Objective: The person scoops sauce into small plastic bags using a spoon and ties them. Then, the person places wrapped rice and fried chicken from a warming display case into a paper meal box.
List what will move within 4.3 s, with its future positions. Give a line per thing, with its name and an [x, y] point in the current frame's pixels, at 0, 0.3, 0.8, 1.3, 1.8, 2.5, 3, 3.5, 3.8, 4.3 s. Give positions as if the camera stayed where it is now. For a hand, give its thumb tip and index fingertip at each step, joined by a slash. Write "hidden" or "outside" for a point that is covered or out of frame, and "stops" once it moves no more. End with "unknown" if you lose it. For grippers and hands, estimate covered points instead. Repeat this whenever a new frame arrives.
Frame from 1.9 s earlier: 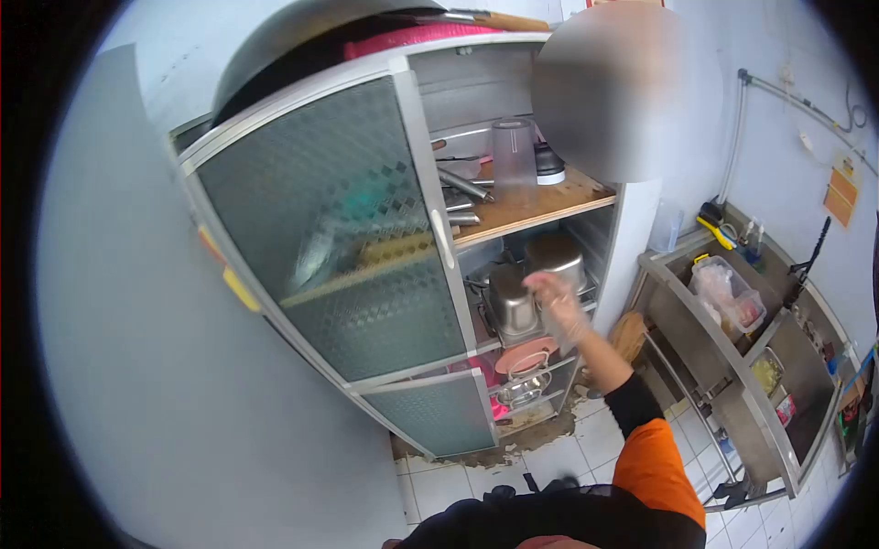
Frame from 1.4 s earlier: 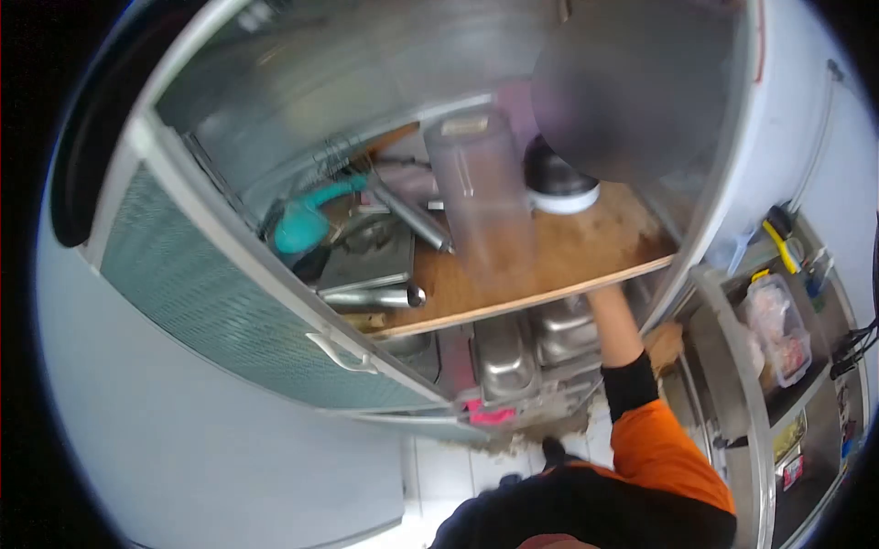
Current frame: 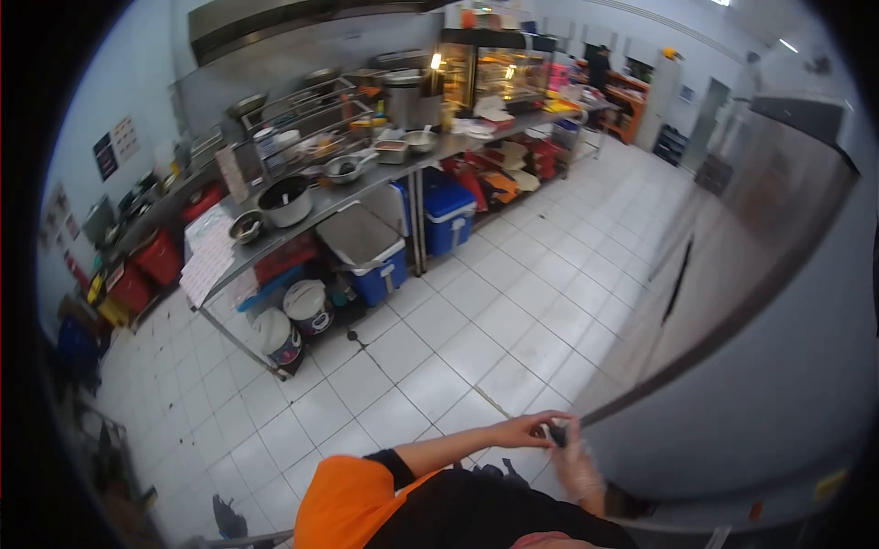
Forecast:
black long-handled spoon: [558, 435] [473, 334] [442, 192] [408, 133] [396, 132] [393, 126] [394, 129] stops
round steel mixing bowl: [343, 169] [343, 169] [343, 169] [343, 169] [343, 169] [343, 169] [343, 169] [343, 169] [330, 171] [326, 174]
black scoop with white handle: [350, 167] [350, 167] [350, 167] [350, 167] [350, 167] [344, 173] [334, 174] stops
left hand: [553, 440]/[569, 418] [435, 325]/[441, 322] [409, 217]/[417, 223] [339, 193]/[346, 201] [364, 164]/[366, 166] [345, 180]/[346, 182] [374, 165]/[369, 159] [360, 160]/[356, 154] [356, 164]/[346, 157] [352, 166]/[347, 164]
right hand: [560, 450]/[578, 419] [509, 347]/[504, 345] [453, 185]/[450, 191] [416, 128]/[414, 134] [398, 129]/[398, 135] [396, 125]/[396, 127] [396, 130]/[396, 131] stops

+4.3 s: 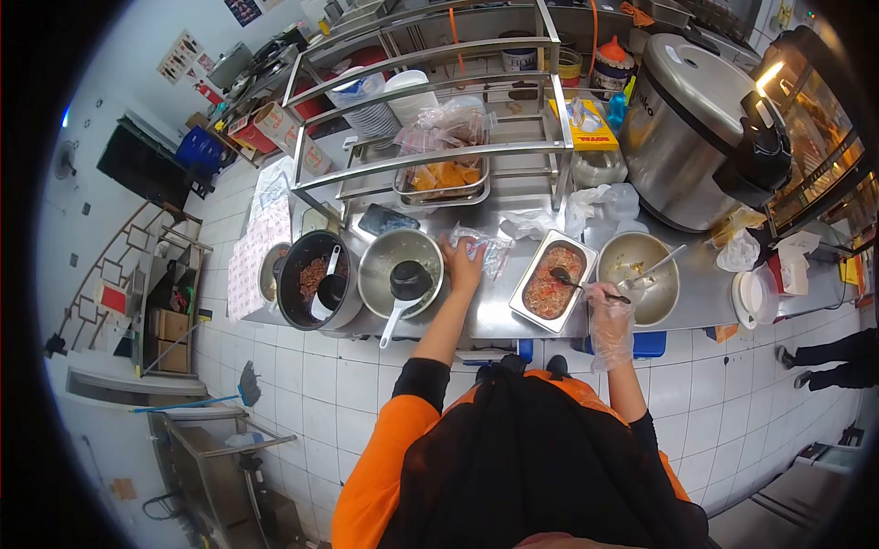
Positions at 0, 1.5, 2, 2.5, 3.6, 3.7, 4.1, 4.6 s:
black long-handled spoon: [585, 288] [603, 278] stops
labelled pack of plastic bags: [478, 250] [462, 219] [458, 248] [471, 284] [473, 313] [481, 315] [468, 284] [490, 243]
left hand: [478, 246]/[468, 236] [431, 209]/[420, 190] [432, 234]/[425, 213] [457, 291]/[453, 276] [474, 341]/[485, 298] [487, 344]/[505, 306] [467, 313]/[471, 268] [476, 221]/[480, 214]
right hand: [596, 289]/[591, 291] [516, 273]/[512, 255] [485, 283]/[485, 268] [474, 314]/[476, 312] [491, 351]/[501, 349] [494, 338]/[494, 344] [527, 298]/[521, 296] [522, 223]/[522, 228]

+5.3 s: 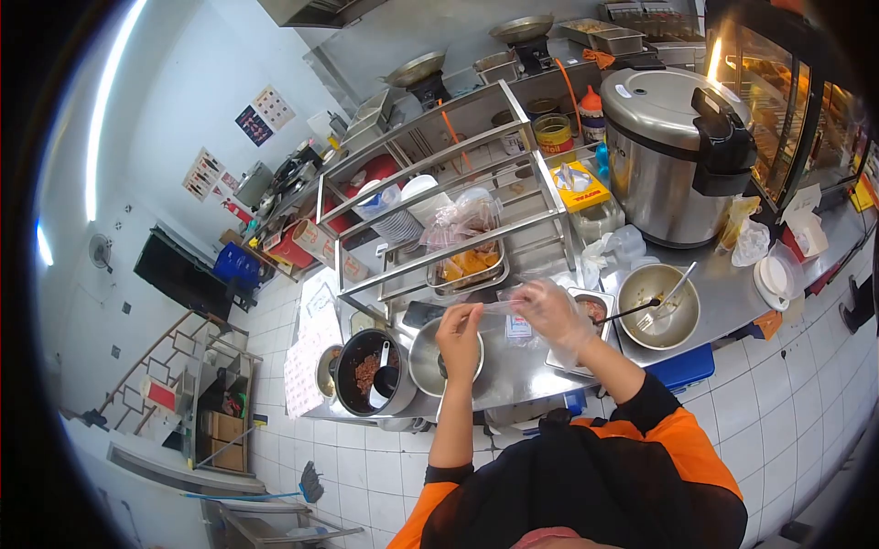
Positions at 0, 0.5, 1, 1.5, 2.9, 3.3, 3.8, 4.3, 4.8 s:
black long-handled spoon: [624, 313] [624, 313] [624, 313] [624, 313] [624, 313] [624, 313] [590, 328] [617, 337] [610, 338]
small clear plastic bag: [493, 307] [506, 339] [518, 371] [525, 386] [540, 400] [533, 397] [543, 409] [528, 404] [532, 409]
left hand: [478, 309]/[478, 309] [498, 331]/[498, 327] [523, 367]/[514, 361] [521, 383]/[519, 385] [538, 412]/[544, 387] [545, 409]/[538, 377] [550, 422]/[548, 397] [541, 415]/[527, 383] [544, 422]/[533, 392]
right hand: [514, 307]/[513, 300] [523, 335]/[522, 326] [522, 374]/[523, 376] [531, 377]/[540, 384] [530, 438]/[528, 413] [641, 325]/[634, 320] [594, 346]/[589, 341] [623, 338]/[618, 339] [609, 338]/[609, 336]

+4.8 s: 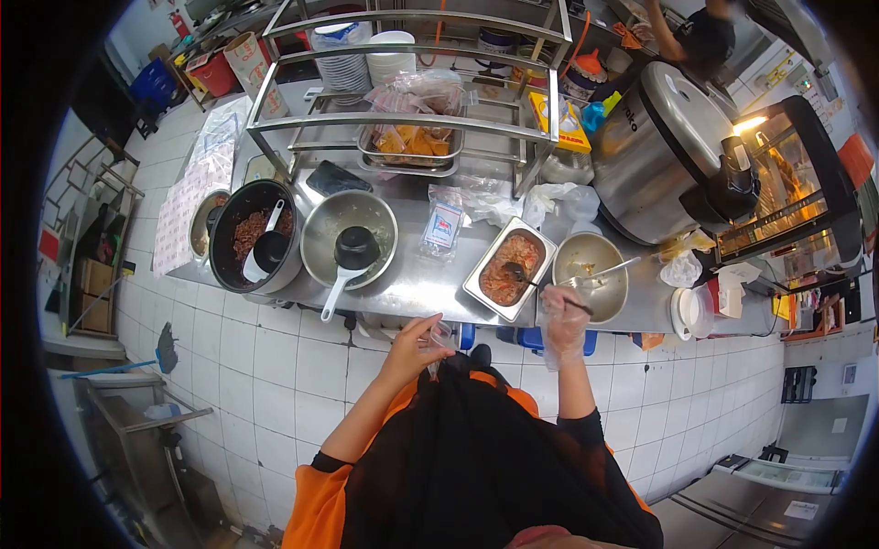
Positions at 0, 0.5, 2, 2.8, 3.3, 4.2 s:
black long-handled spoon: [545, 291] [527, 299] [541, 282] [540, 296] [536, 294] [557, 272]
small clear plastic bag: [439, 336] [465, 355] [427, 314] [430, 302] [428, 299] [448, 266]
left hand: [450, 356]/[444, 317] [472, 376]/[476, 343] [438, 333]/[430, 293] [435, 321]/[433, 283] [438, 318]/[430, 278] [459, 279]/[459, 243]
right hand: [552, 292]/[549, 290] [534, 303]/[529, 302] [553, 284]/[544, 284] [551, 298]/[543, 298] [560, 290]/[546, 291] [584, 274]/[573, 274]

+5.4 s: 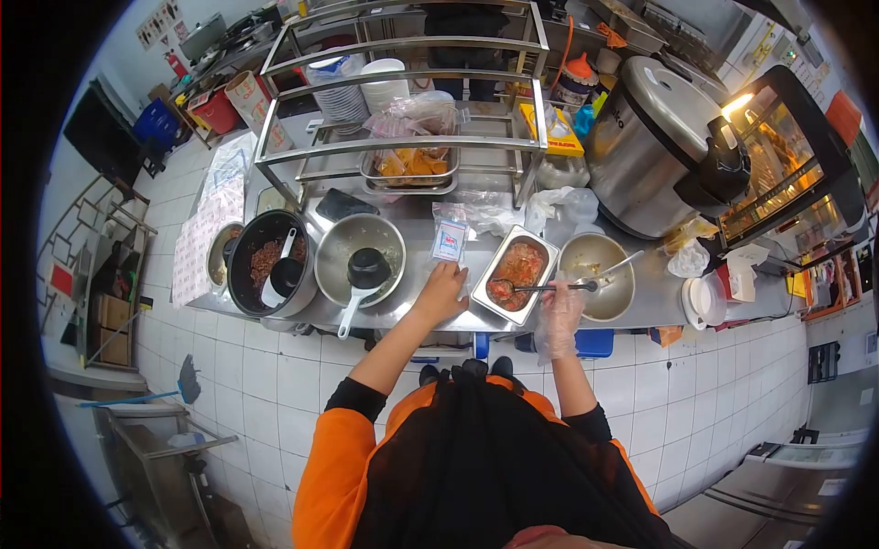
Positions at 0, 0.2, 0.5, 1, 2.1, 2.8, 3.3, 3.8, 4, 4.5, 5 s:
black long-handled spoon: [543, 288] [541, 290] [544, 296] [552, 290] [545, 301] [565, 283] [578, 241] [585, 225] [581, 227] [573, 212] [573, 194]
small clear plastic bag: hidden hidden hidden [440, 264] [432, 271] [449, 264] [488, 261] [517, 251] [514, 251] [516, 247] [528, 244]
left hand: [466, 300]/[465, 271] [466, 300]/[465, 270] [461, 284]/[459, 257] [455, 266]/[452, 236] [445, 278]/[436, 245] [460, 276]/[456, 244] [495, 272]/[498, 238] [528, 260]/[522, 227] [522, 263]/[516, 230] [524, 257]/[518, 222] [546, 250]/[529, 209]
right hand: [563, 281]/[551, 284] [556, 287]/[547, 288] [563, 290]/[555, 292] [571, 286]/[560, 288] [569, 296]/[557, 297] [585, 281]/[574, 281] [610, 238]/[599, 240] [610, 215]/[601, 220] [613, 220]/[601, 222] [585, 197]/[576, 207] [577, 179]/[577, 188]

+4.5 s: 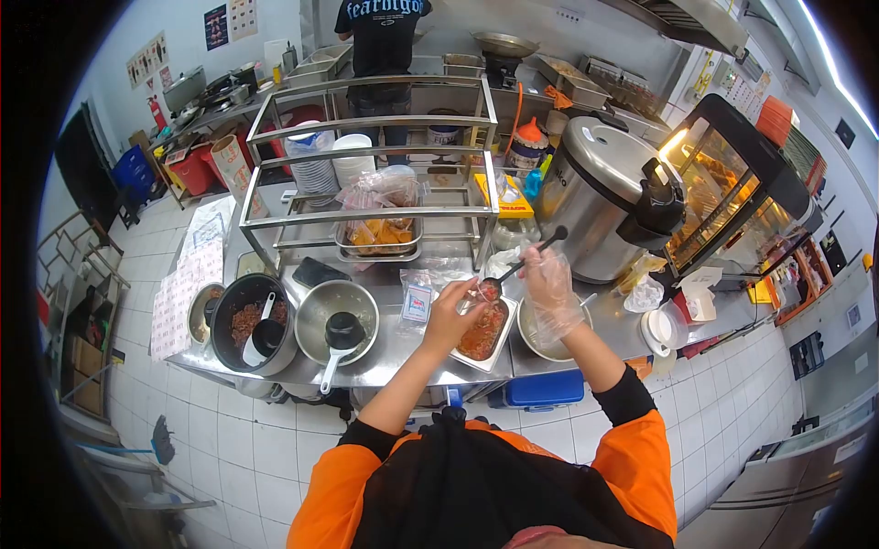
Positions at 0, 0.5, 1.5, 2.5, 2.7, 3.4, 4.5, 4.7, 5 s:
black long-handled spoon: [522, 262] [519, 245] [514, 261] [502, 290] stops
small clear plastic bag: [477, 299] [487, 295] [486, 279] [478, 327] [478, 312] [488, 306] [501, 301] [488, 300] [483, 279]
left hand: [485, 307]/[477, 278] [502, 298]/[485, 264] [497, 283]/[479, 247] [413, 337]/[416, 327] [411, 343]/[415, 333] [484, 309]/[485, 304] [495, 301]/[490, 295] [486, 292]/[483, 287] [477, 274]/[473, 273]
right hand: [531, 249]/[525, 259] [520, 233]/[522, 241] [513, 277]/[514, 266] [475, 336]/[482, 327] [485, 304]/[489, 305] [495, 301]/[499, 300] [528, 298]/[516, 288] [532, 268]/[529, 260] [512, 261]/[514, 250]

